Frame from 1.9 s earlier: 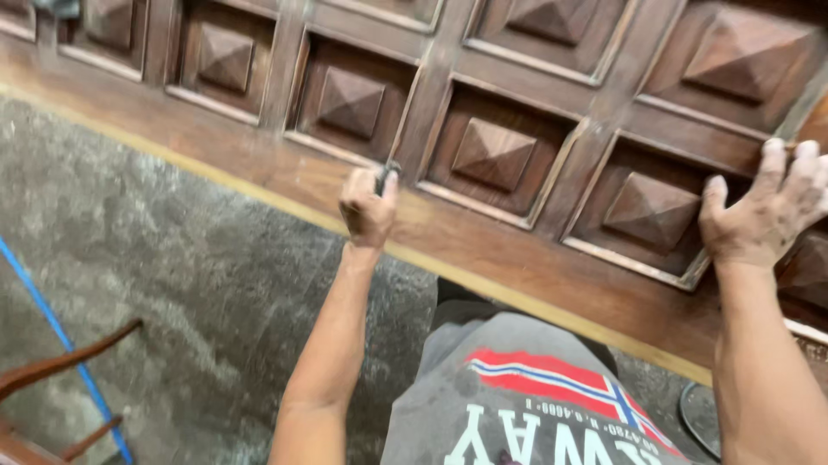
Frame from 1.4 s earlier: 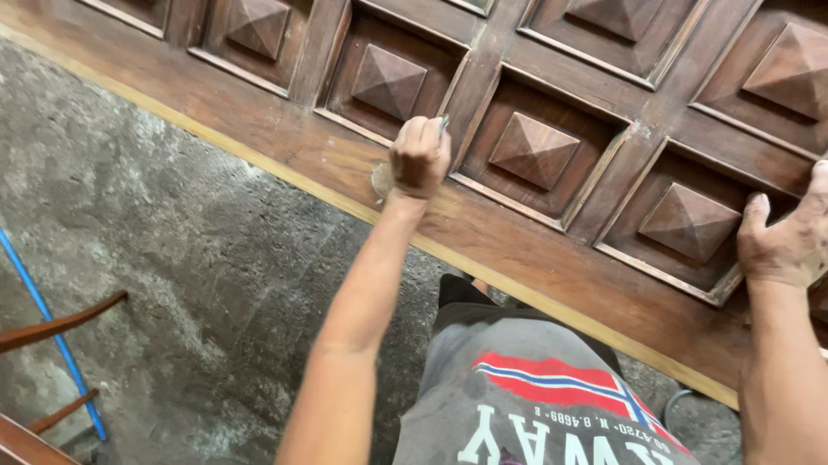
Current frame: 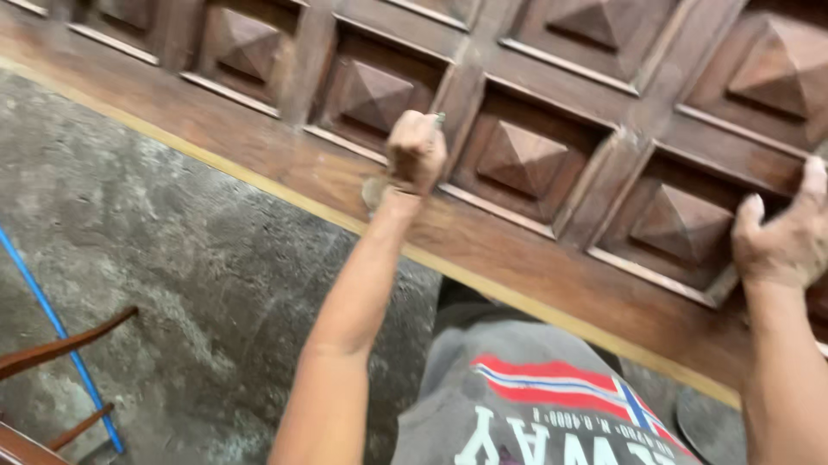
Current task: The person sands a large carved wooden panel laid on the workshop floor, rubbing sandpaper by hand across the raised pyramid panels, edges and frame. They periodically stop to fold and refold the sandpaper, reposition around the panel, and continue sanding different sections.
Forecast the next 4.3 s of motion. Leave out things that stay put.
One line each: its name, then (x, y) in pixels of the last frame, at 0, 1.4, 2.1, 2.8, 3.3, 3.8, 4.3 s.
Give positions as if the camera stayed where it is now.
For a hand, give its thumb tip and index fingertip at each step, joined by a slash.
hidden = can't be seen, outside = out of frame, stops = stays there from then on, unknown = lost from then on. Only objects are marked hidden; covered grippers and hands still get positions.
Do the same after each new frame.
dark sandpaper piece with yellowish backing: (439, 120) (530, 113) (589, 134) (608, 305) (558, 260) (526, 259) (617, 176)
left hand: (428, 138)/(430, 137) (534, 116)/(531, 124) (592, 134)/(582, 134) (611, 286)/(608, 246) (555, 242)/(554, 214) (520, 248)/(528, 239) outside
right hand: (753, 209)/(814, 170) (742, 218)/(801, 184) (729, 201)/(798, 165) (666, 254)/(641, 234) (577, 235)/(572, 226) (541, 240)/(543, 234) (617, 167)/(625, 178)

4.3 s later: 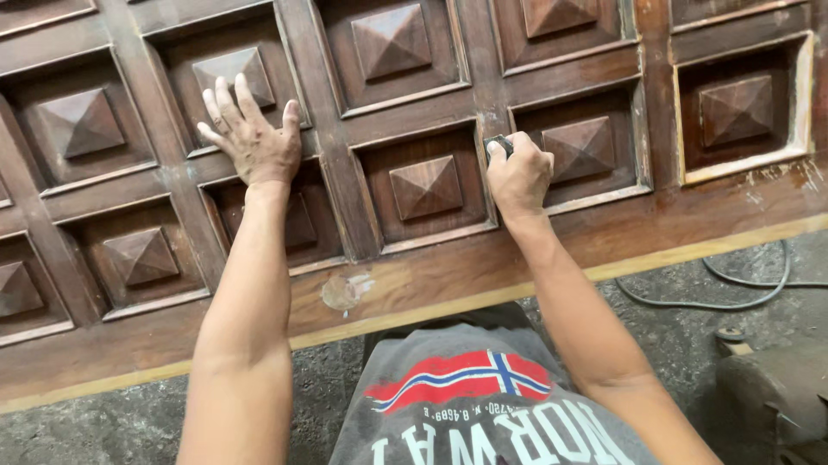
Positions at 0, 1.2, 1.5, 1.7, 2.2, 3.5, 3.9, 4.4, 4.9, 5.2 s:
dark sandpaper piece with yellowish backing: (499, 146) (502, 151) (504, 147) (497, 129) (490, 116) (679, 59) (636, 65) (603, 13) outside outside
left hand: (298, 99)/(246, 78) (297, 115)/(244, 88) (299, 116)/(245, 89) (299, 118)/(248, 91) (304, 118)/(250, 90) (296, 119)/(246, 90) (297, 120)/(248, 90) (303, 118)/(250, 89) (303, 113)/(250, 83) (306, 112)/(252, 83)
right hand: (494, 140)/(506, 143) (488, 131)/(502, 138) (488, 132)/(500, 137) (489, 123)/(500, 124) (476, 115)/(477, 112) (648, 81)/(627, 73) (622, 88)/(601, 73) (608, 1)/outside outside outside

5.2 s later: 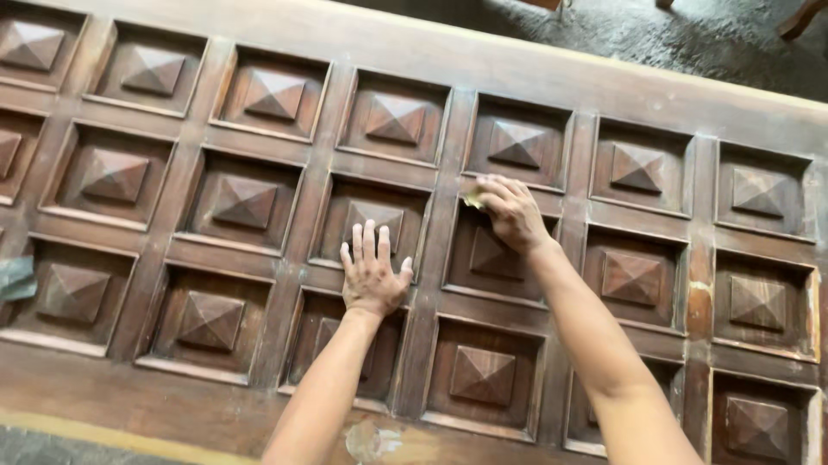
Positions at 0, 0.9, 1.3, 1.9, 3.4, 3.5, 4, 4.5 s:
dark sandpaper piece with yellowish backing: (472, 194) (509, 212) (481, 213) (515, 219) (500, 217) (502, 215) (488, 214) (469, 218)
right hand: (489, 207)/(483, 203) (510, 210)/(508, 211) (496, 212)/(497, 214) (508, 214)/(506, 215) (505, 220)/(515, 222) (506, 218)/(518, 220) (488, 211)/(496, 214) (465, 216)/(476, 217)

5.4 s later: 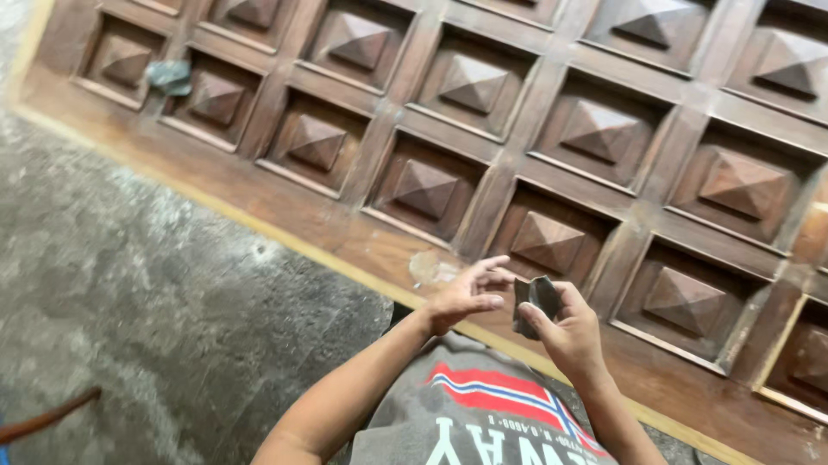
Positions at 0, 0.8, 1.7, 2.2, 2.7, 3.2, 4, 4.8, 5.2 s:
dark sandpaper piece with yellowish backing: (536, 304) (431, 257) (391, 215) (403, 144) (399, 111) (399, 133) (394, 248) (339, 260) (353, 264)
left hand: (498, 300)/(506, 260) (422, 255)/(430, 245) (388, 233)/(401, 228) (385, 135)/(398, 146) (393, 117)/(410, 127) (393, 123)/(418, 123) (377, 243)/(398, 222) (328, 254)/(333, 250) (254, 168)/(258, 167)
right hand: (522, 306)/(533, 286) (441, 263)/(443, 255) (422, 266)/(444, 264) (448, 250)/(482, 243) (452, 265)/(482, 251) (453, 262)/(481, 249) (465, 253)/(488, 237) (381, 251)/(397, 237) (358, 251)/(361, 254)

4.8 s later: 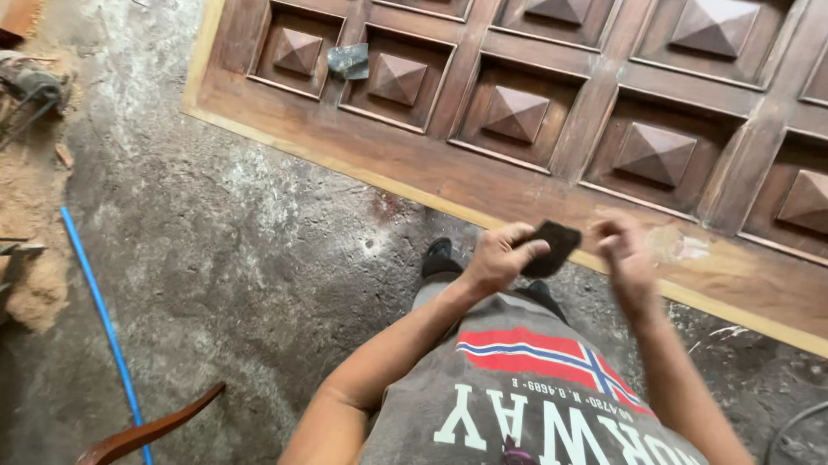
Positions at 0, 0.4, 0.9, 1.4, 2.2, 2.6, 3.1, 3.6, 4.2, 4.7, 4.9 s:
dark sandpaper piece with yellowish backing: (550, 248) (553, 252) (521, 277) (484, 219) (441, 250) (458, 259) (563, 274) (564, 270) (539, 267) (547, 277) (612, 275)
worn blue-grey sandpaper piece: (348, 61) (348, 61) (359, 71) (415, 186) (441, 206) (467, 225) (503, 245) (535, 248) (518, 261) hidden hidden
left hand: (537, 242)/(538, 237) (439, 154)/(440, 154) (381, 87)/(367, 71) (431, 201)/(434, 201) (447, 222)/(443, 240) (456, 221)/(473, 228) (497, 233)/(505, 235) (527, 239)/(544, 239) (532, 238)/(544, 242) (541, 264)/(548, 262) (547, 233)/(553, 227)
right hand: (605, 235)/(608, 218) (562, 237)/(557, 241) (529, 270)/(535, 260) (486, 209)/(487, 199) (457, 228)/(465, 221) (486, 235)/(498, 229) (574, 271)/(593, 262) (578, 267)/(591, 260) (551, 263)/(556, 264) (568, 277)/(554, 265) (659, 282)/(649, 267)

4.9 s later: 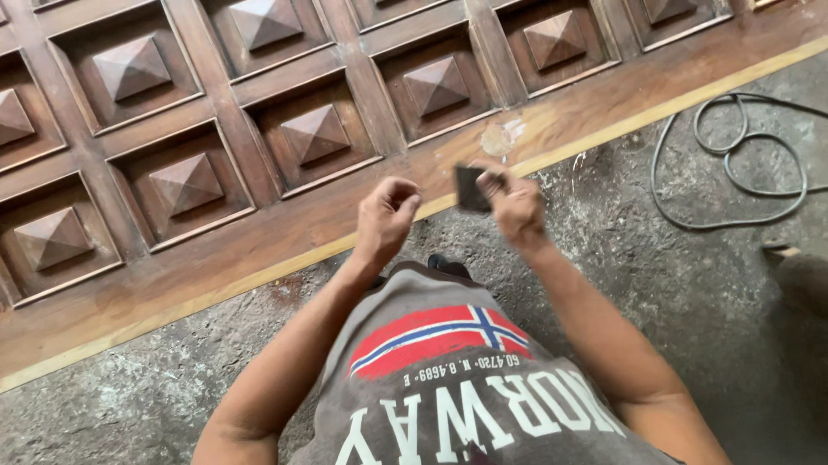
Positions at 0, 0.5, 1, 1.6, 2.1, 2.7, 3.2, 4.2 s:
dark sandpaper piece with yellowish backing: (474, 187) (502, 154) (546, 130) (497, 150) (566, 114) (589, 114) (587, 133) (619, 127)
left hand: (409, 197)/(409, 190) (401, 183)/(373, 142) (398, 186)/(371, 144) unknown
right hand: (502, 166)/(489, 161) (507, 152)/(499, 147) (525, 145)/(523, 129) (502, 149)/(495, 138) (514, 131)/(514, 127) (565, 120)/(566, 107) (559, 145)/(559, 121) (593, 131)/(577, 129)

